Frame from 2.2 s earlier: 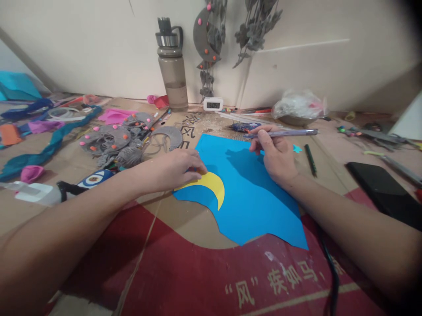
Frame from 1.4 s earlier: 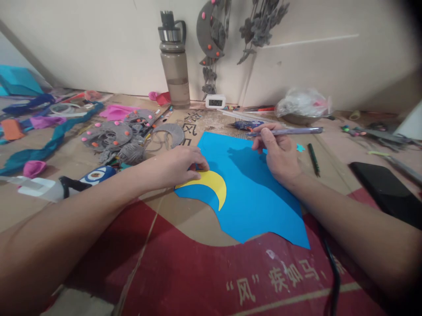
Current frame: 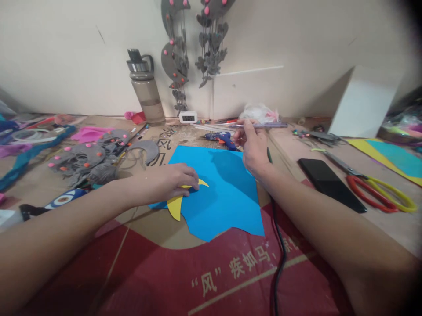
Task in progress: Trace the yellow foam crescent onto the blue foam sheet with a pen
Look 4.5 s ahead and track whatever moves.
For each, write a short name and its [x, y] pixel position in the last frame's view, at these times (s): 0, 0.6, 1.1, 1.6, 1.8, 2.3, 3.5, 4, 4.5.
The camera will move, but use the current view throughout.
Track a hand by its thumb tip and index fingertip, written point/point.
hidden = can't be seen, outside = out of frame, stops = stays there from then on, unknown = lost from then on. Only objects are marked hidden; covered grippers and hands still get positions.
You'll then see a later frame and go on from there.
yellow foam crescent: [177, 198] [178, 212] [180, 216] [180, 217] [180, 217] [181, 217] [181, 217] [180, 216] [177, 198]
purple pen: [260, 126] [250, 134] [237, 147] [234, 148] [234, 149] [234, 149] [234, 149] [244, 144] [256, 140]
left hand: [189, 191]/[198, 193] [210, 195]/[214, 184] [209, 194]/[213, 185] [209, 194]/[213, 185] [208, 195]/[213, 185] [209, 194]/[214, 185] [209, 194]/[214, 185] [208, 192]/[212, 185] [180, 197]/[199, 200]
right hand: [249, 115]/[238, 124] [233, 132]/[230, 147] [220, 152]/[224, 163] [217, 153]/[224, 166] [216, 154]/[224, 166] [218, 156]/[223, 166] [219, 157]/[225, 166] [227, 147]/[229, 157] [239, 138]/[237, 148]

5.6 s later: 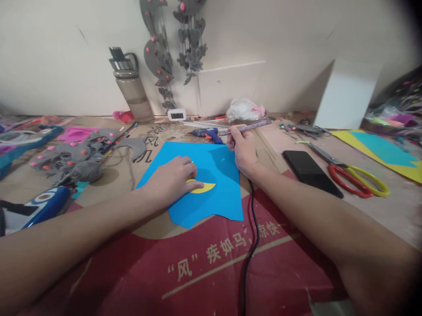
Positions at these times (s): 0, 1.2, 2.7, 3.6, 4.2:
yellow foam crescent: [200, 188] [204, 184] [208, 178] stops
blue foam sheet: [196, 181] [182, 181] stops
purple pen: [247, 128] [245, 129] [238, 130] stops
left hand: [205, 185]/[194, 180] [199, 206]/[206, 184] [203, 197]/[207, 182] [206, 201]/[210, 185] [204, 199]/[208, 186]
right hand: [230, 125]/[231, 134] [229, 125]/[230, 133] [222, 130]/[224, 138] stops

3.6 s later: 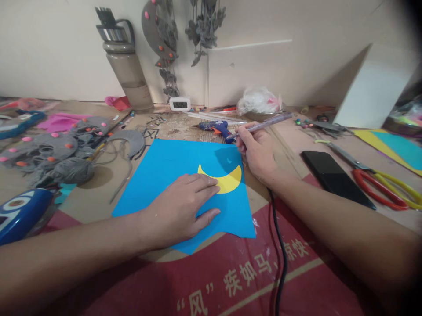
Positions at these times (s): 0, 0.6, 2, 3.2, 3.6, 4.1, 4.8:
yellow foam crescent: [224, 184] [224, 186] [224, 185] [215, 179] [208, 160] [186, 122] [183, 130]
purple pen: [259, 127] [259, 127] [258, 128] [251, 136] [275, 110] [259, 134] [262, 140]
left hand: [219, 211]/[222, 192] [217, 210]/[221, 193] [208, 197]/[220, 194] [204, 190]/[209, 175] [202, 168]/[200, 159] [184, 124]/[182, 121] [167, 154]/[167, 147]
right hand: [238, 124]/[239, 136] [238, 125]/[239, 136] [237, 126]/[237, 136] [235, 132]/[229, 131] [261, 108]/[254, 109] [258, 135]/[251, 126] [266, 140]/[259, 136]

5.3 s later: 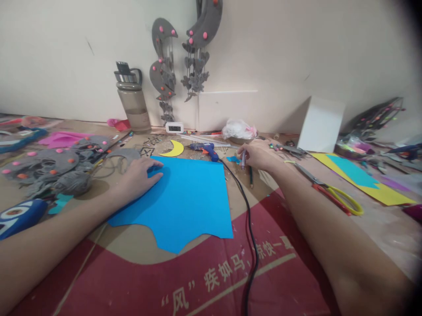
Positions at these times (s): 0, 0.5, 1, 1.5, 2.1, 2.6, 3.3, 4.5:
purple pen: [243, 159] [242, 159] [247, 157] [242, 153] [203, 181] [211, 174] [206, 183] [199, 198]
small teal foam star: [235, 160] [236, 159] [242, 156] [237, 152] [178, 180] [173, 181] [167, 173] [161, 185]
left hand: [162, 172]/[162, 167] [161, 173]/[163, 169] [161, 173]/[163, 169] [162, 169]/[164, 165] [183, 178]/[184, 174] [180, 182]/[177, 176] [170, 172]/[168, 171] [160, 185]/[164, 187]
right hand: [243, 162]/[240, 156] [242, 164]/[241, 156] [243, 159]/[243, 153] [238, 151]/[240, 149] [196, 180]/[196, 181] [196, 173]/[195, 170] [192, 182]/[189, 180] [188, 201]/[184, 196]

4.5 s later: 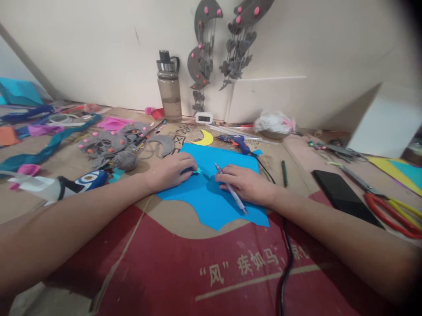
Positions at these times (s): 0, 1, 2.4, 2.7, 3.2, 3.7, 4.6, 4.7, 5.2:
blue foam sheet: [214, 184] [211, 193] [208, 192] stops
purple pen: [231, 189] [246, 148] [238, 145] [267, 143] [291, 159] [291, 157] [226, 182] [237, 175] [225, 182]
blue hot glue gun: [235, 140] [235, 140] [233, 134] [259, 130] [284, 150] stops
left hand: [193, 172]/[196, 173] [188, 159]/[188, 160] [188, 160]/[189, 162] [189, 161]/[189, 161] [188, 161]/[189, 162] [188, 161]/[189, 162] [188, 160]/[189, 161] [190, 163]/[191, 165] [192, 169]/[194, 169]
right hand: [220, 189]/[215, 185] [242, 146]/[243, 143] [243, 145]/[240, 136] [267, 143]/[266, 134] [293, 162]/[293, 153] [289, 155]/[292, 153] [215, 177]/[212, 170] [223, 169]/[219, 165] [215, 177]/[212, 169]

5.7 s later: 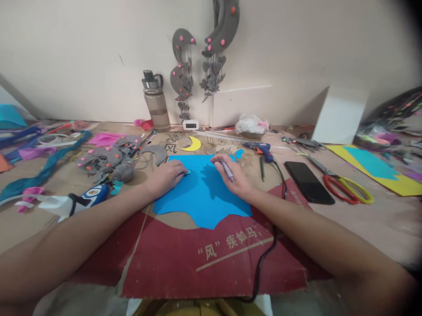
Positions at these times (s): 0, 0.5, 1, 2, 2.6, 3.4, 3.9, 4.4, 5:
blue foam sheet: [201, 188] [203, 188] [200, 186] [196, 172] [197, 169] stops
purple pen: [226, 169] [249, 163] [248, 167] [247, 166] [260, 160] [253, 166] [256, 159] [252, 162] [251, 164]
small teal foam star: [187, 172] [217, 177] [231, 199] [219, 176] [230, 187] stops
left hand: [185, 174]/[188, 175] [215, 181]/[214, 183] [231, 210]/[232, 208] [214, 199]/[219, 182] [227, 205]/[230, 193] [226, 201]/[229, 195] [226, 199]/[229, 195] [222, 195]/[229, 193] [226, 202]/[231, 196]
right hand: [216, 164]/[213, 162] [238, 155]/[233, 155] [237, 158]/[232, 159] [237, 159]/[233, 158] [246, 150]/[236, 156] [236, 164]/[238, 162] [243, 158]/[241, 167] [240, 161]/[239, 170] [234, 168]/[235, 172]

